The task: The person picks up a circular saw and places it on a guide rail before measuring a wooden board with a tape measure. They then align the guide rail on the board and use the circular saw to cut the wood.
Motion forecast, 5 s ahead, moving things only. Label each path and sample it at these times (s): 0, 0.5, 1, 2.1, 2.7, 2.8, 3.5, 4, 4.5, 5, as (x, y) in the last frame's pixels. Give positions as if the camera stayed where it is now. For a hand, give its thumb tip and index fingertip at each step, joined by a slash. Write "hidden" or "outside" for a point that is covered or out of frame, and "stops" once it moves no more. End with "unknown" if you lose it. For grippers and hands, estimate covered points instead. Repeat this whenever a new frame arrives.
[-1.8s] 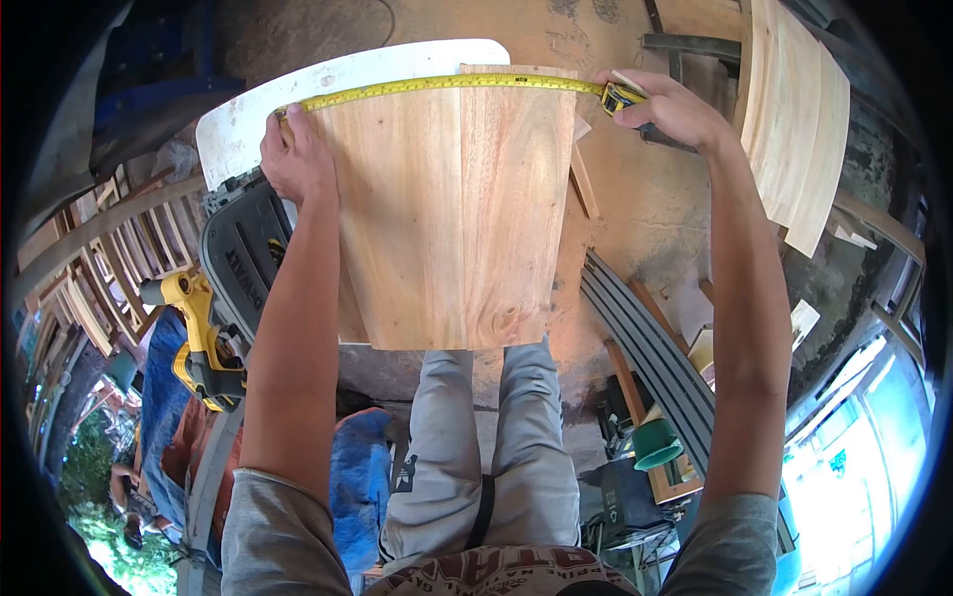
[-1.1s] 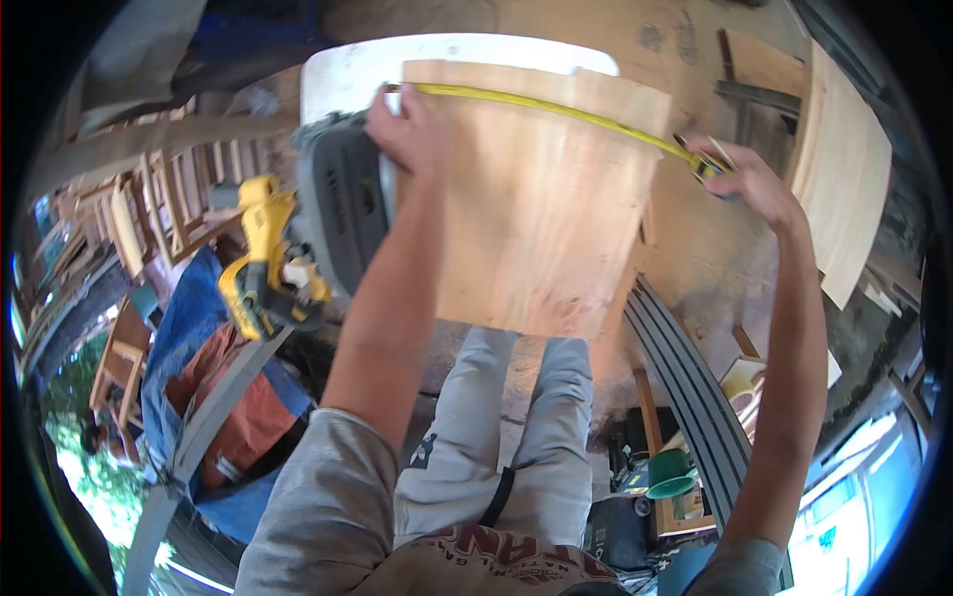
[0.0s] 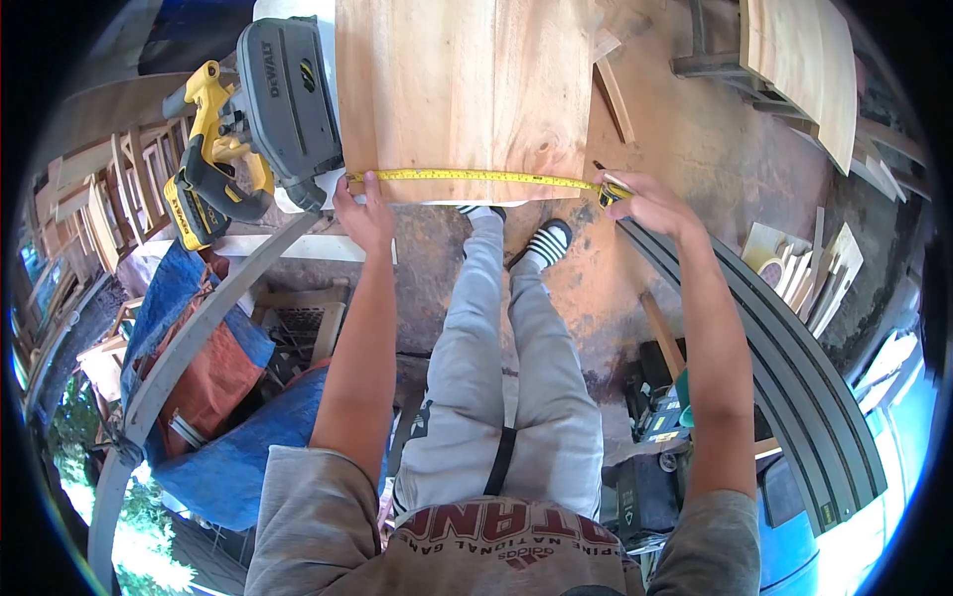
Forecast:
yellow tape measure: (612, 192) (611, 195) (609, 200) (609, 202) (611, 201) (611, 200) (608, 201) (607, 201) (608, 200) (594, 235)
left hand: (371, 173)/(346, 178) (372, 173)/(345, 178) (369, 179)/(349, 182) (360, 182)/(349, 185) (346, 185)/(346, 183) (349, 185)/(348, 183) (363, 184)/(350, 182) (366, 184)/(351, 186) (365, 181)/(355, 181) (367, 216)/(355, 215)
right hand: (612, 214)/(598, 183) (609, 218)/(602, 182) (614, 222)/(604, 194) (610, 223)/(602, 196) (610, 221)/(601, 198) (609, 220)/(598, 190) (604, 221)/(599, 185) (603, 222)/(599, 186) (602, 214)/(600, 186) (598, 250)/(598, 237)

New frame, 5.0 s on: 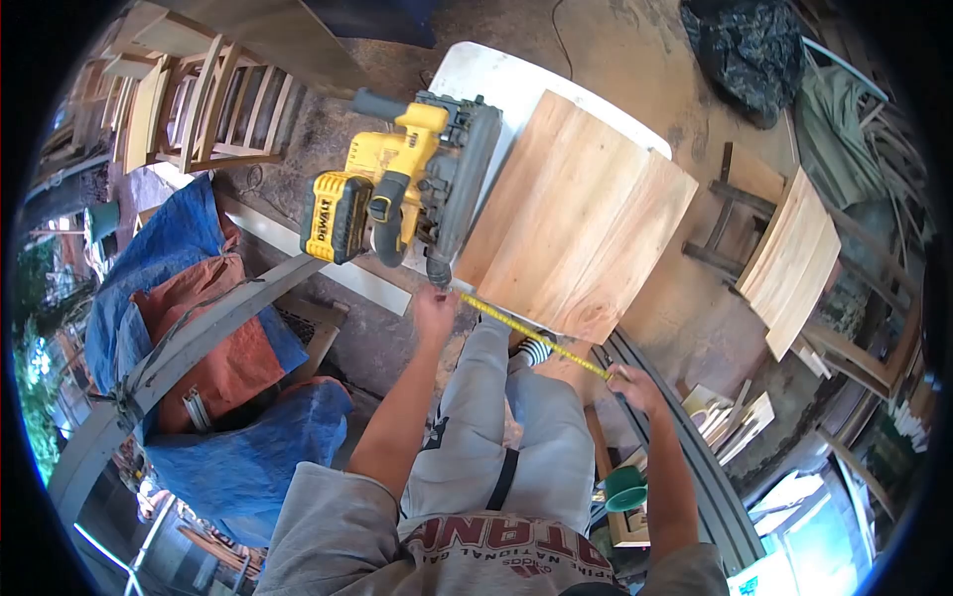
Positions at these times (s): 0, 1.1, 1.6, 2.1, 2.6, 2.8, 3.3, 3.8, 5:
yellow tape measure: (614, 378) (776, 313) (789, 302) stops
glued wooden board: (573, 216) (573, 216) (573, 216) (573, 216) (578, 237) (593, 263) (641, 281) (578, 243) (583, 238)
left hand: (453, 296)/(439, 287) (588, 328)/(579, 326) (591, 341)/(581, 340) (535, 322)/(528, 326) (522, 321)/(532, 325) (524, 333)/(531, 331) (642, 211)/(605, 190) (645, 195)/(654, 156) (539, 218)/(536, 210)
right hand: (611, 387)/(611, 377) (782, 309)/(774, 308) (800, 303)/(790, 306) (746, 231)/(750, 214) (678, 193)/(683, 197) (709, 241)/(713, 258) (646, 386)/(642, 389) (522, 323)/(511, 326) (636, 334)/(640, 320)

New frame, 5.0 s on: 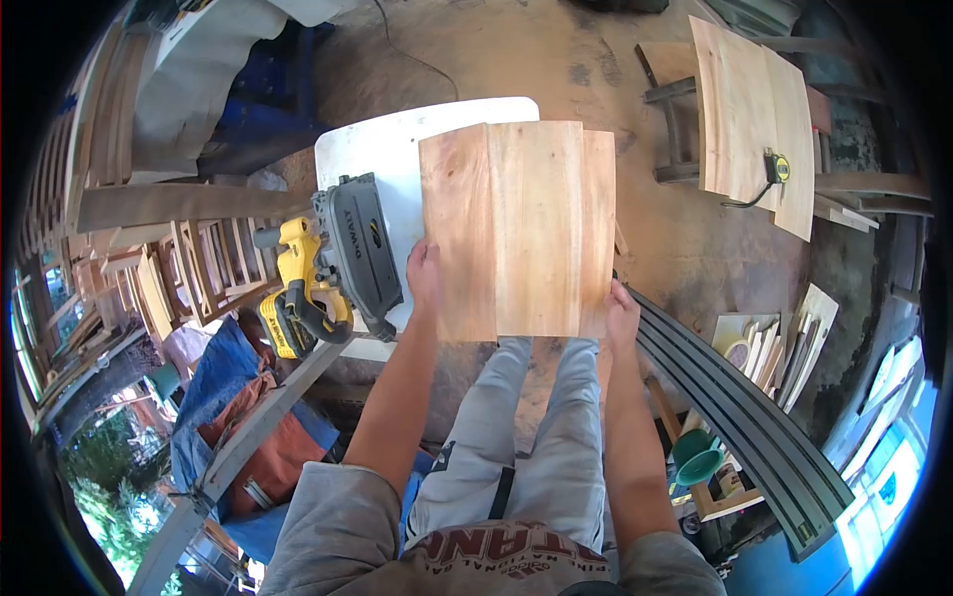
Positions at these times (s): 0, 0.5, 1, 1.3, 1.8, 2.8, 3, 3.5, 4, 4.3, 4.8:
glued wooden board: (518, 231) (509, 232) (500, 239) (495, 239) (505, 224) (606, 189) (601, 186) (569, 205) (558, 244) (564, 286) (564, 286)
metal guide rail with black stripes: (737, 410) (737, 410) (737, 410) (737, 410) (737, 410) (737, 410) (737, 410) (737, 410) (737, 410) (770, 456) (720, 507)
left hand: (434, 245)/(435, 238) (438, 283)/(430, 274) (436, 344)/(424, 330) (437, 344)/(425, 330) (493, 275)/(462, 235) (530, 208)/(459, 189) (534, 207)/(463, 189) (539, 205)/(467, 186) (503, 244)/(471, 203) (483, 302)/(469, 269) (663, 391)/(653, 403)
right hand: (610, 297)/(610, 280) (604, 293)/(599, 278) (609, 294)/(607, 288) (603, 291)/(602, 289) (600, 284)/(594, 269) (624, 175)/(620, 145) (623, 168)/(617, 138) (613, 313)/(607, 293) (773, 474)/(796, 467) (827, 511)/(828, 513) outside

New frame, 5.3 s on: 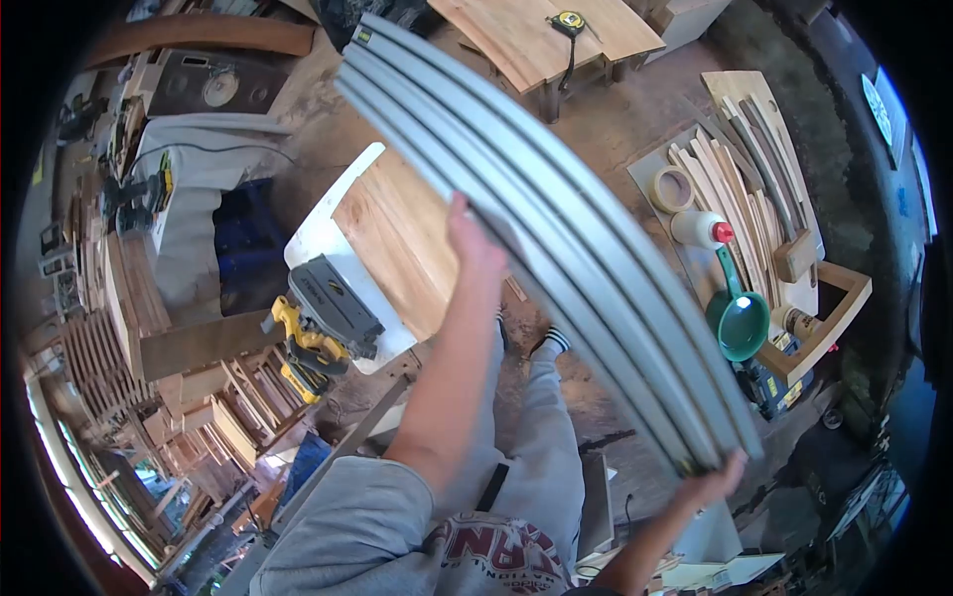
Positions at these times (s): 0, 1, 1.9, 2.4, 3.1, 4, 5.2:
metal guide rail with black stripes: (566, 238) (441, 204) (435, 205) (435, 201) stops
left hand: (452, 192)/(480, 184) (362, 150)/(365, 152) (387, 168)/(371, 161) (386, 169)/(371, 161) (373, 161)/(371, 161) stops
right hand: (740, 453)/(739, 439) (553, 299)/(545, 299) (550, 292)/(542, 288) (547, 269)/(559, 265) (528, 255)/(535, 255) (531, 253)/(535, 250) (529, 256)/(535, 257)

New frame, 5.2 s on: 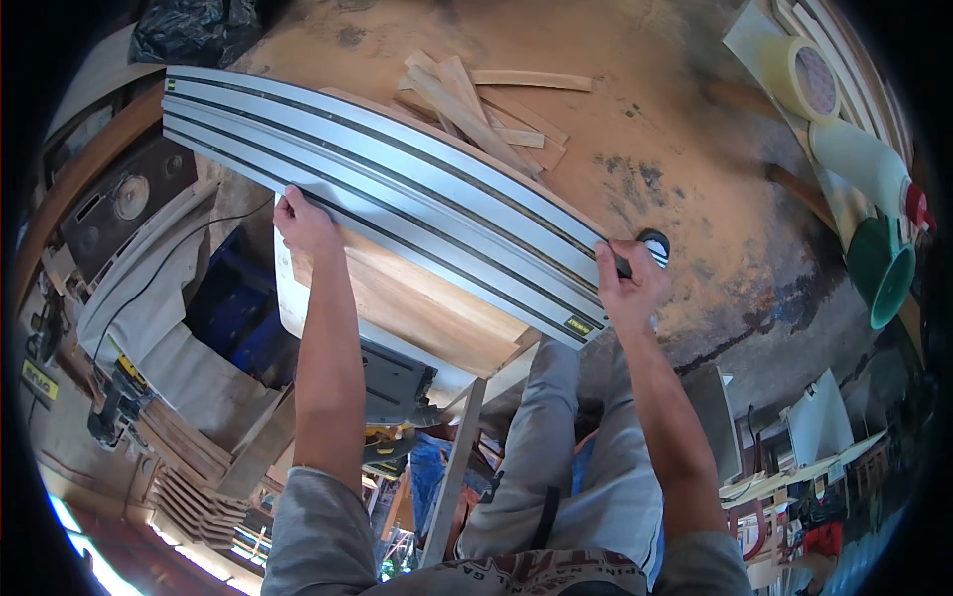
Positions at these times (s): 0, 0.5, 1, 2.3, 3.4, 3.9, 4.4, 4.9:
metal guide rail with black stripes: (402, 182) (389, 180) (386, 177) (385, 176) (381, 175) (381, 175) (389, 180) (378, 175)
left hand: (289, 187)/(293, 194) (289, 188)/(292, 196) (288, 191)/(293, 193) (288, 191)/(293, 193) (288, 192)/(295, 194) (288, 191)/(294, 195) (291, 184)/(277, 195) (408, 240)/(347, 210)
right hand: (600, 246)/(612, 247) (601, 246)/(608, 246) (598, 245)/(610, 248) (596, 243)/(609, 246) (597, 243)/(609, 246) (599, 243)/(610, 246) (599, 243)/(606, 236) (546, 222)/(536, 198)

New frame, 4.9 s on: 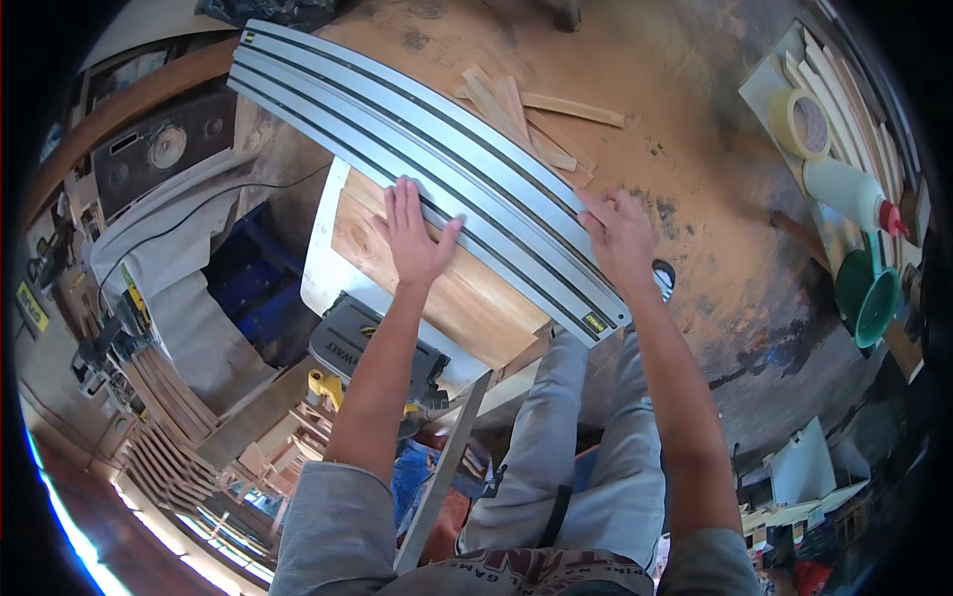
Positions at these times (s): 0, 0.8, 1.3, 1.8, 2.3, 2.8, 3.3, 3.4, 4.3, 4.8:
yellow and gray DeWalt circular saw: (357, 365) (357, 365) (365, 383) (351, 432) (495, 477) (540, 437) (583, 357) (586, 353) (589, 347) (575, 350)
left hand: (458, 220)/(409, 183) (468, 246)/(402, 193) unknown
right hand: (585, 218)/(580, 196) (408, 409)/(399, 387) (362, 434)/(356, 418) (355, 489)/(358, 469) (460, 545)/(458, 516) (547, 536)/(541, 512) (613, 469)/(594, 426) (618, 464)/(599, 420) (626, 451)/(607, 413) (610, 477)/(612, 415)

